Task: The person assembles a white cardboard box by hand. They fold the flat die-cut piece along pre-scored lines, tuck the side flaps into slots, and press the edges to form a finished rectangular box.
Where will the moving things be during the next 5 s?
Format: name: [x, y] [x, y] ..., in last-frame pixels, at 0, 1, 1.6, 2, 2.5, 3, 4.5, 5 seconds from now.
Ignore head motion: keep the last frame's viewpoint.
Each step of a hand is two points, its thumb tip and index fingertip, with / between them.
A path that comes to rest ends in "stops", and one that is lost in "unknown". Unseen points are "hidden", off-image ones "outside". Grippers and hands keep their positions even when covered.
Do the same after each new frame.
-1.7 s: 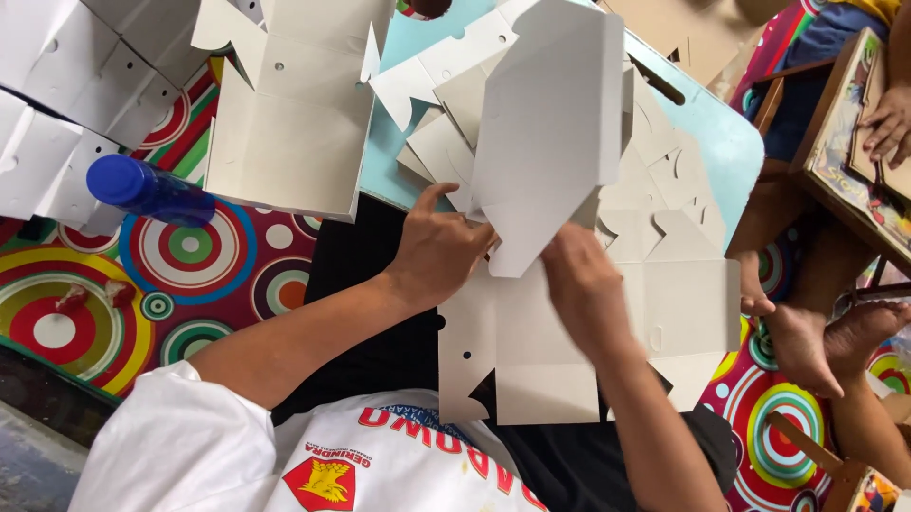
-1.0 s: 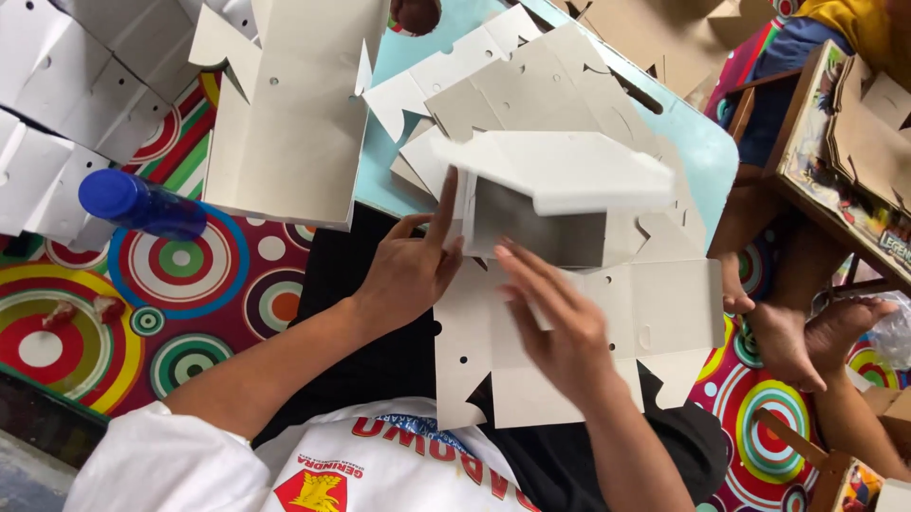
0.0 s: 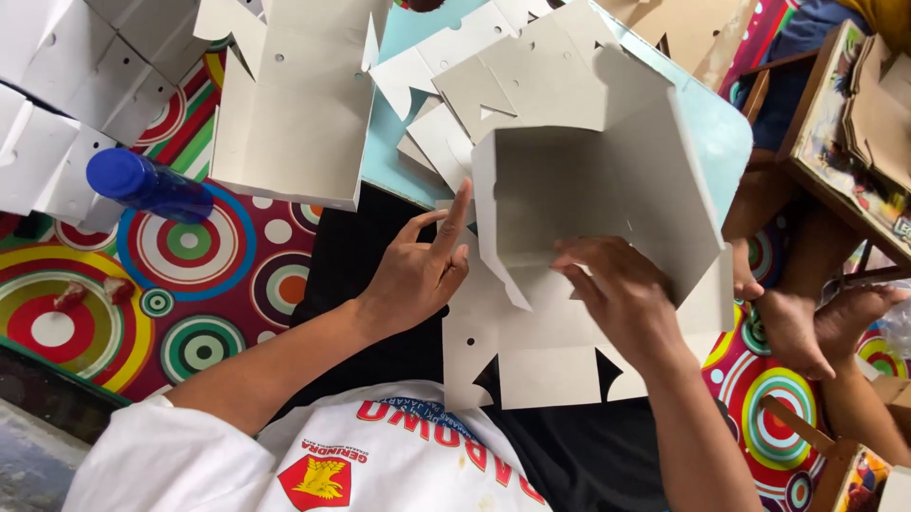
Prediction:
white cardboard box with lid: [584, 199] [555, 223] [546, 223] [540, 216] [537, 207] [535, 206] [569, 178] [562, 212]
left hand: [460, 251]/[469, 187] [464, 261]/[499, 239] [478, 235]/[482, 239] [471, 221]/[479, 223] [469, 213]/[478, 216] [466, 210]/[478, 215] [490, 260]/[495, 274] [519, 310]/[530, 317]
right hand: [562, 264]/[556, 262] [547, 292]/[538, 288] [501, 331]/[517, 298] [527, 306]/[527, 297] [514, 305]/[521, 289] [528, 310]/[531, 286] [556, 279]/[558, 270] [509, 333]/[575, 270]

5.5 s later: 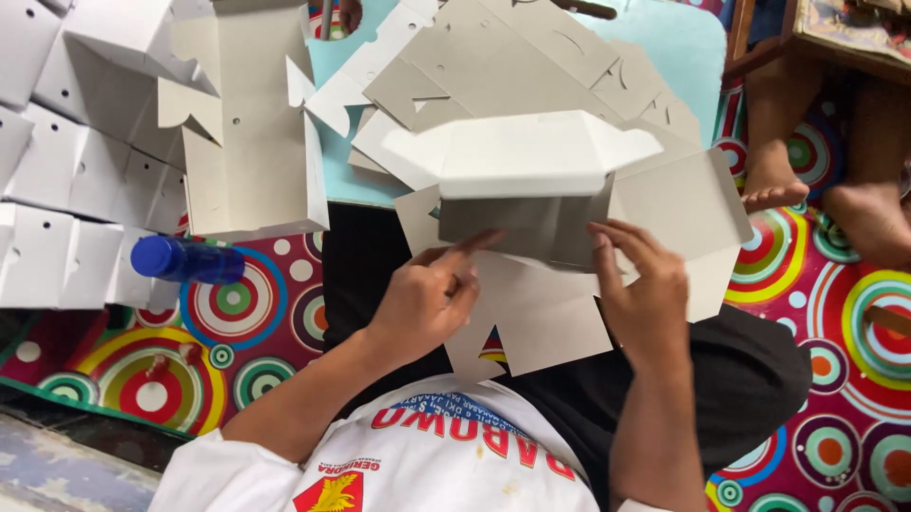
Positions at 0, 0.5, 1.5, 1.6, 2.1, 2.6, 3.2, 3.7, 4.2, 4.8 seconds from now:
white cardboard box with lid: [524, 192] [530, 219] [495, 172] [495, 172] [491, 170] [480, 235] [451, 242] [455, 256] [405, 253] [403, 244]
flat die-cut cardboard blank: [576, 277] [576, 277] [576, 277] [576, 277] [576, 277] [576, 277] [576, 277] [569, 255] [568, 201] [584, 121]
left hand: [473, 278]/[499, 243] [503, 293]/[502, 270] [445, 197]/[431, 113] [449, 198]/[432, 113] [457, 211]/[427, 132] [513, 247]/[503, 188] [482, 211]/[486, 207] [470, 219]/[487, 215] [414, 245]/[445, 238] [407, 216]/[430, 213]
right hand: [597, 238]/[585, 230] [586, 198]/[607, 157] [592, 121]/[593, 89] [587, 120]/[584, 95] [736, 183]/[675, 156] [561, 255]/[540, 186] [641, 262]/[650, 215] [535, 355]/[513, 375] [583, 299]/[569, 293] [530, 262]/[506, 255]

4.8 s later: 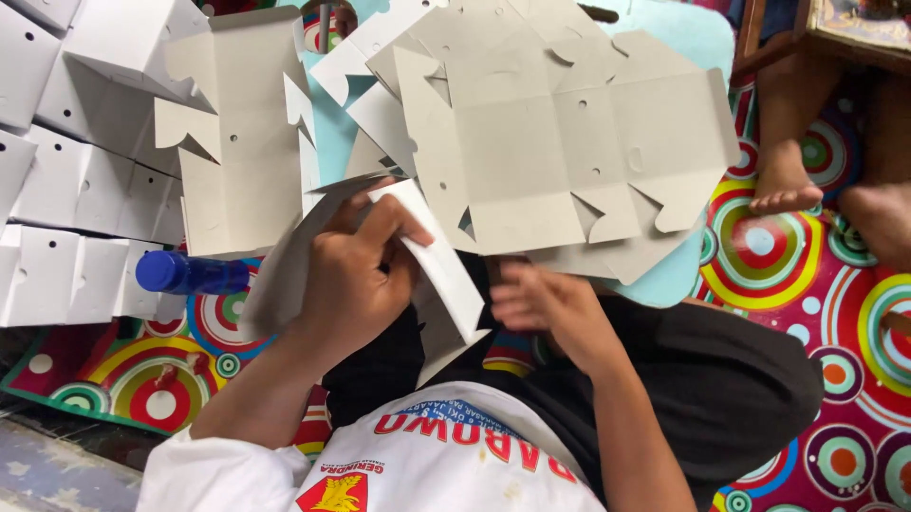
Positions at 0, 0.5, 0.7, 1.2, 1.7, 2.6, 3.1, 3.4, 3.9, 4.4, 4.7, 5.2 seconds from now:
white cardboard box with lid: [391, 270] [491, 230] [510, 228] [518, 210] [508, 211] [526, 217] [535, 217] [539, 214] [544, 211] [539, 207] [554, 185] [574, 150]
left hand: [396, 241]/[418, 239] [543, 193]/[554, 192] [553, 187]/[563, 191] [555, 188]/[559, 169] [552, 195]/[553, 168] [481, 203]/[476, 195] [492, 220]/[485, 219] [486, 216]/[478, 220] [472, 215]/[462, 227] [557, 198]/[532, 228] [566, 192]/[534, 230] [509, 163]/[538, 114]
right hand: [525, 280]/[503, 270] [571, 284]/[662, 219] [623, 259]/[675, 205] [621, 194]/[610, 154] [606, 190]/[592, 151] [599, 195]/[590, 189] [596, 226]/[591, 196] [603, 227]/[587, 218] [613, 222]/[600, 238] [597, 233]/[584, 210] [629, 212]/[628, 155] [572, 238]/[567, 180]

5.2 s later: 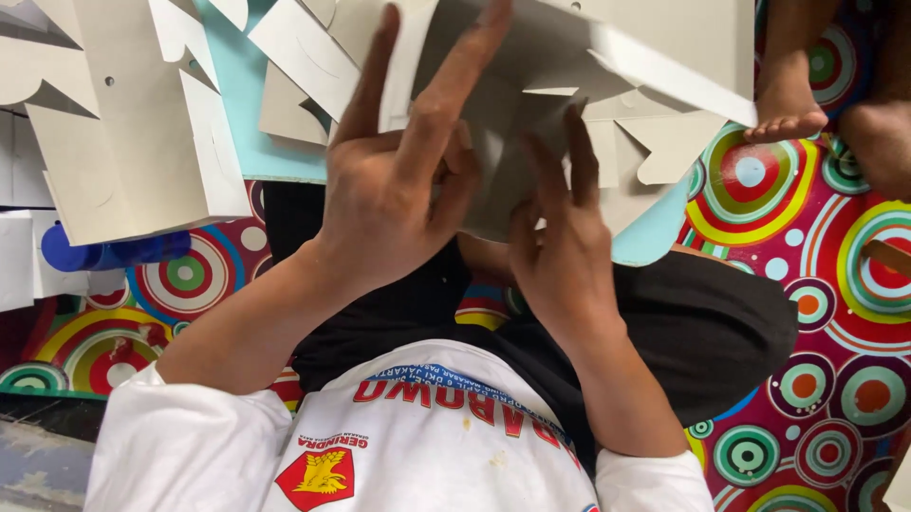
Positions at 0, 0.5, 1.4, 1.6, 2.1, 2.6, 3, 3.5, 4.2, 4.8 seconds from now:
white cardboard box with lid: [534, 100] [370, 78] [415, 54] [417, 57] [404, 46] [376, 41] [396, 37] [378, 56] [347, 68] [428, 105]
left hand: [443, 127]/[473, 58] [367, 129]/[379, 72] [376, 101]/[365, 53] [377, 100]/[368, 54] [375, 88]/[357, 42] [376, 93]/[356, 45] [373, 90]/[348, 41] [377, 82]/[345, 32] [382, 80]/[350, 29] [296, 126]/[238, 75]
right hand: [538, 206]/[530, 134] [460, 182]/[434, 142] [534, 121]/[510, 117] [509, 122]/[479, 109] [499, 94]/[509, 88] [507, 99]/[504, 35] [509, 91]/[508, 60] [523, 124]/[507, 95] [476, 129]/[488, 75] [571, 160]/[576, 142]

